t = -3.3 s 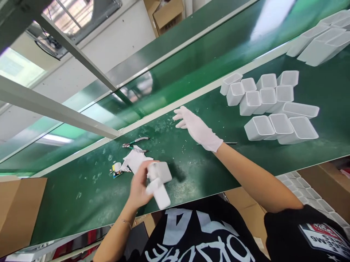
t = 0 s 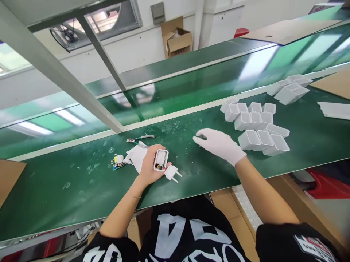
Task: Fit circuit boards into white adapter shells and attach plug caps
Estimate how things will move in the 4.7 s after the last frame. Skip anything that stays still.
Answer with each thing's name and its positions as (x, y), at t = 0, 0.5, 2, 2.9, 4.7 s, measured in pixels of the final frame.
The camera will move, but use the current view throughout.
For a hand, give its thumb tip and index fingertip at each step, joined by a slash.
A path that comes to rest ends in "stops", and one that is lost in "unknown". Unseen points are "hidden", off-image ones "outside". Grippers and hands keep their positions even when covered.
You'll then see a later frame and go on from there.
white adapter shell: (161, 160) (155, 167) (157, 165) (165, 164) (129, 183)
circuit board with white plug cap: (166, 168) (160, 176) (161, 173) (169, 172) (132, 192)
green and grey handled cutting pliers: (139, 140) (139, 140) (139, 140) (139, 140) (154, 128)
black tweezers: hidden (209, 151) (215, 145) (212, 146) (222, 150)
left hand: (169, 163)/(164, 150) (166, 168)/(157, 154) (171, 172)/(161, 153) (173, 168)/(168, 153) (117, 179)/(128, 174)
right hand: (196, 139)/(197, 141) (214, 153)/(212, 152) (221, 151)/(218, 149) (216, 149)/(216, 148) (150, 133)/(153, 130)

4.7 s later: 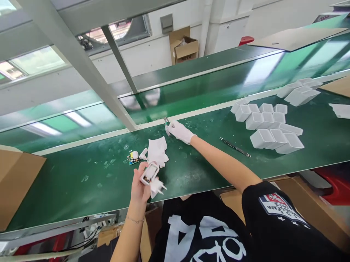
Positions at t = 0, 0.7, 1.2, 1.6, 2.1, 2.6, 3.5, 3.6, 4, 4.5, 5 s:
white adapter shell: (150, 173) (162, 175) (188, 170) (180, 152) (172, 135) (173, 138) (166, 125) (167, 125) (168, 126) (106, 119) (177, 146)
circuit board with white plug cap: (153, 181) (168, 182) (190, 178) hidden hidden hidden (165, 132) (165, 132) (169, 132) (173, 137) (189, 102)
green and grey handled cutting pliers: (168, 126) (198, 123) (220, 112) (236, 107) (219, 120) (210, 121) (197, 135) (196, 135) (194, 138) (195, 142) (208, 116)
left hand: (141, 168)/(148, 166) (163, 171)/(165, 159) (186, 167)/(195, 162) unknown
right hand: (165, 130)/(166, 128) (194, 129)/(201, 134) (202, 121)/(205, 130) (217, 115)/(210, 117) (202, 125)/(206, 125) (200, 122)/(199, 129) (187, 139)/(187, 153) (186, 141)/(189, 154) (184, 144)/(190, 157) (186, 147)/(194, 157) (202, 120)/(201, 138)

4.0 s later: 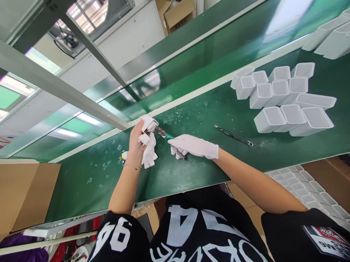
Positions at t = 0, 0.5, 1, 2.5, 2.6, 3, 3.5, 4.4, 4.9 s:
white adapter shell: (148, 124) (79, 130) (164, 144) stops
circuit board with white plug cap: (148, 132) (153, 136) (160, 93) outside outside outside outside hidden hidden
green and grey handled cutting pliers: (170, 138) (170, 144) (177, 112) (175, 104) (178, 117) (179, 117) (180, 118) (183, 121) (178, 123)
left hand: (145, 117)/(143, 128) (73, 123)/(82, 124) (161, 142)/(160, 137) outside unknown
right hand: (166, 143)/(175, 155) (169, 145)/(180, 155) (177, 114)/(184, 133) (179, 112)/(180, 118) (182, 117)/(182, 122) (184, 124)/(184, 123) (183, 125)/(185, 125) (186, 126)/(195, 124) (177, 127)/(181, 123)

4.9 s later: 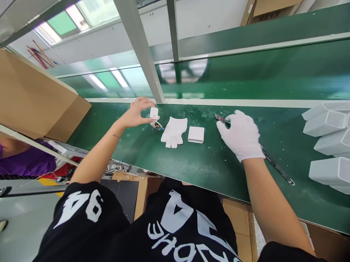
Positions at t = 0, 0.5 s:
circuit board with white plug cap: (155, 120) (206, 133)
green and grey handled cutting pliers: (224, 121) (233, 127)
left hand: (158, 121)/(157, 112) (215, 125)/(213, 115)

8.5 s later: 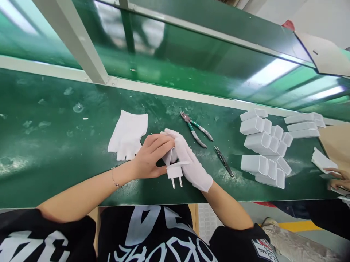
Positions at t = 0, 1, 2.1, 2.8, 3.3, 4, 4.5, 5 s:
white adapter shell: (169, 154) (169, 154) (177, 158) (166, 146) (165, 147) (166, 148) (168, 151) (169, 152)
circuit board with white plug cap: (174, 167) (173, 166) (173, 168) (176, 156) (174, 156) (175, 159) (178, 162) (177, 164)
left hand: (174, 165)/(179, 145) (175, 165)/(179, 145) (176, 176)/(187, 149) (168, 150)/(174, 139) (164, 148)/(174, 142) (168, 153)/(176, 142) (171, 155)/(178, 144) (173, 160)/(178, 142)
right hand: (175, 145)/(163, 131) (175, 143)/(164, 132) (190, 137)/(167, 131) (193, 136)/(196, 159) (175, 152)/(174, 159) (179, 150)/(181, 161) (181, 153)/(187, 159) (178, 148)/(186, 161)

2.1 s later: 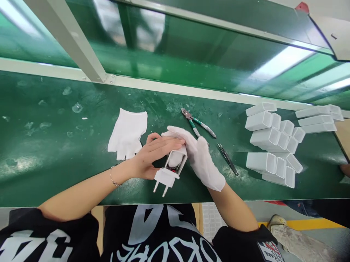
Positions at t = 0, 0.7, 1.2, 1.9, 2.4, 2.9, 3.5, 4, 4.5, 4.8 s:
white adapter shell: (176, 158) (165, 145) (164, 146) (166, 147) (168, 150) (169, 152) (171, 152) (171, 153) (170, 144) (160, 136)
circuit board with white plug cap: (172, 169) (176, 155) (174, 156) (174, 159) (178, 162) (177, 164) (171, 167) (172, 165) hidden hidden
left hand: (175, 177)/(186, 148) (168, 149)/(173, 138) (163, 148)/(173, 141) (168, 152)/(175, 141) (171, 154)/(178, 143) (173, 159)/(177, 141) (176, 168)/(176, 143) (175, 164)/(180, 141) (160, 146)/(168, 132) (144, 123)/(169, 134)
right hand: (190, 136)/(166, 129) (193, 134)/(197, 158) (175, 151)/(174, 158) (179, 149)/(181, 160) (181, 152)/(188, 158) (178, 148)/(187, 160) (181, 135)/(177, 137) (168, 144)/(167, 139) (212, 115)/(187, 115) (199, 124)/(177, 122)

